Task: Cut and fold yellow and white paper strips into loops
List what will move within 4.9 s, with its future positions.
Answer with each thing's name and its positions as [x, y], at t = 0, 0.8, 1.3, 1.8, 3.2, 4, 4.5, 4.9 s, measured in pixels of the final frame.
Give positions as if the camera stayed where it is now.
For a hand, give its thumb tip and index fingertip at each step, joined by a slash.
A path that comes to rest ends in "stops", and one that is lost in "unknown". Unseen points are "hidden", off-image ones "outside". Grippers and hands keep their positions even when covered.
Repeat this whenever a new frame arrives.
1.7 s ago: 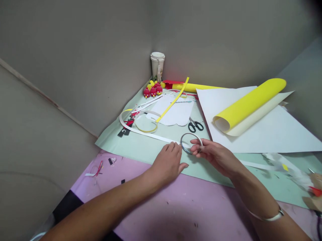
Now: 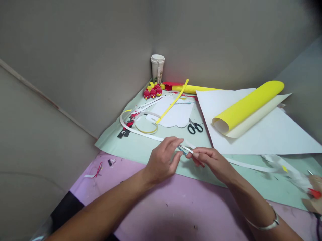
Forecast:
thin roll of white double-sided tape: [186, 151] [183, 149] [184, 157] [185, 157] [184, 163] [184, 166] [183, 168] [187, 167]
left hand: [180, 153]/[184, 143] [173, 142]/[174, 141] [183, 153]/[184, 154] [183, 152]/[183, 156] [179, 162]/[177, 166] [181, 167]/[181, 170] [185, 165]/[177, 169] [186, 158]/[181, 155]
right hand: [194, 154]/[188, 161] [195, 153]/[189, 156] [193, 159]/[185, 160] [193, 158]/[187, 162] [193, 165]/[187, 168] [188, 165]/[187, 171] [186, 164]/[185, 171] [189, 161]/[185, 160]

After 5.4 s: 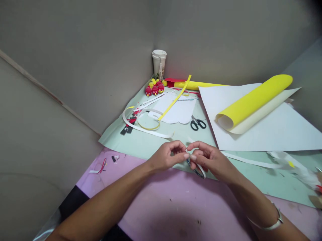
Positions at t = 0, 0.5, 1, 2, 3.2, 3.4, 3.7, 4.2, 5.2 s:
thin roll of white double-sided tape: [196, 166] [196, 167] [202, 171] [200, 159] [195, 154] stops
left hand: [190, 155]/[185, 156] [186, 152]/[182, 154] [179, 149]/[180, 150] [174, 140]/[174, 141] [171, 139]/[173, 140] [172, 139]/[173, 140] [172, 139]/[173, 140] [172, 138]/[172, 140] [171, 138]/[170, 139]
right hand: [190, 156]/[187, 152] [189, 157]/[186, 154] [190, 159]/[188, 162] [186, 144]/[191, 150] [179, 138]/[188, 144] stops

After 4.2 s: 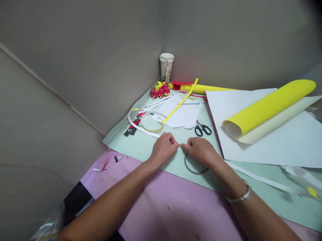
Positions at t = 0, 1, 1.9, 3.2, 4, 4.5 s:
thin roll of white double-sided tape: [197, 161] [197, 161] [197, 161] [193, 166] stops
long white paper strip with yellow tip: [247, 173] [247, 173] [247, 172] [251, 179] stops
left hand: [175, 143]/[174, 145] [174, 143]/[173, 144] [174, 151]/[178, 146] [176, 158]/[183, 148] stops
right hand: [182, 145]/[189, 151] [183, 145]/[189, 151] [184, 144]/[190, 151] [193, 157]/[189, 148] stops

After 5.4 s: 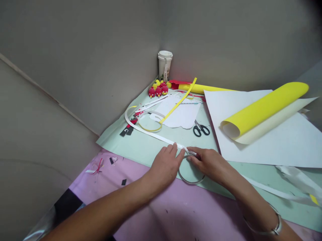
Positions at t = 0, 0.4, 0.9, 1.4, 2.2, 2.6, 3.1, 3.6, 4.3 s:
thin roll of white double-sided tape: [192, 169] [192, 169] [192, 169] [191, 170] [194, 168] [197, 166] stops
long white paper strip with yellow tip: [251, 181] [255, 186] [260, 189] [256, 186] [272, 194] [292, 203] [304, 207] stops
right hand: [191, 157]/[185, 149] [192, 157]/[187, 149] [194, 158]/[187, 150] [194, 159]/[187, 150] [195, 156]/[187, 146] [197, 154]/[187, 149] [197, 152]/[188, 150] [197, 152]/[188, 150] [202, 153]/[189, 151]

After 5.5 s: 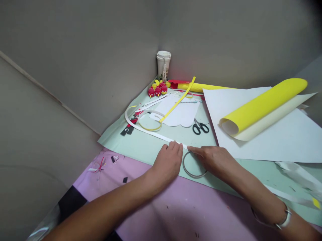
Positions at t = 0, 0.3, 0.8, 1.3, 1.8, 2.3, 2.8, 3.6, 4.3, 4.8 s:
thin roll of white double-sided tape: [195, 164] [195, 164] [197, 165] [197, 165] [197, 165] [200, 165] [203, 162] [193, 157] [188, 157] [188, 155]
black-handled scissors: [199, 127] [199, 127] [199, 127] [199, 127] [199, 127] [199, 127] [199, 127] [199, 127] [196, 126] [221, 142]
long white paper strip with yellow tip: [270, 189] [267, 188] [263, 187] [266, 190] [269, 193] [270, 191] [252, 179] [251, 178] [220, 168] [228, 172]
left hand: [176, 157]/[182, 145] [178, 156]/[185, 145] [180, 158]/[188, 147] [180, 158]/[190, 148] [186, 159]/[189, 153] [186, 158]/[190, 153] [185, 158]/[193, 150] [193, 151]/[190, 150] [191, 146]/[192, 147] [189, 144]/[190, 147]
right hand: [200, 153]/[189, 148] [200, 154]/[189, 148] [198, 154]/[191, 149] [200, 155]/[193, 150] [200, 156]/[193, 150] [200, 155]/[195, 148] [206, 141]/[200, 142] [204, 139]/[196, 139] [199, 129]/[199, 124] [217, 143]/[215, 135]

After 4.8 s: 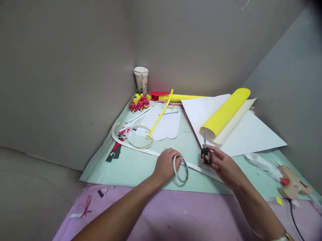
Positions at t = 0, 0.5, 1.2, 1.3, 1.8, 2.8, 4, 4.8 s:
thin roll of white double-sided tape: [181, 169] [179, 166] [179, 166] [179, 165] [180, 165] [181, 178] [188, 196] [189, 181]
black-handled scissors: [206, 150] [197, 194] [191, 188] [191, 187] [192, 186] [189, 145] stops
long curled white paper strip: [131, 147] [131, 147] [132, 148] [131, 147] [132, 148] [133, 149] [134, 149] [131, 155]
long white paper strip with yellow tip: [216, 177] [227, 183] [227, 180] [227, 180] [228, 185] [232, 187] [225, 182] [224, 173]
left hand: [180, 158]/[182, 160] [180, 156]/[182, 158] [180, 156]/[181, 159] [180, 156]/[181, 159] [180, 157]/[181, 159] [177, 168]/[181, 168] [180, 185]/[180, 176] [178, 173]/[178, 174]
right hand: [203, 153]/[200, 144] [204, 198]/[193, 189] [199, 193]/[192, 187] [198, 192]/[191, 186] [197, 191]/[191, 186] [196, 163]/[188, 157] [192, 171]/[185, 164] [196, 182]/[191, 181]

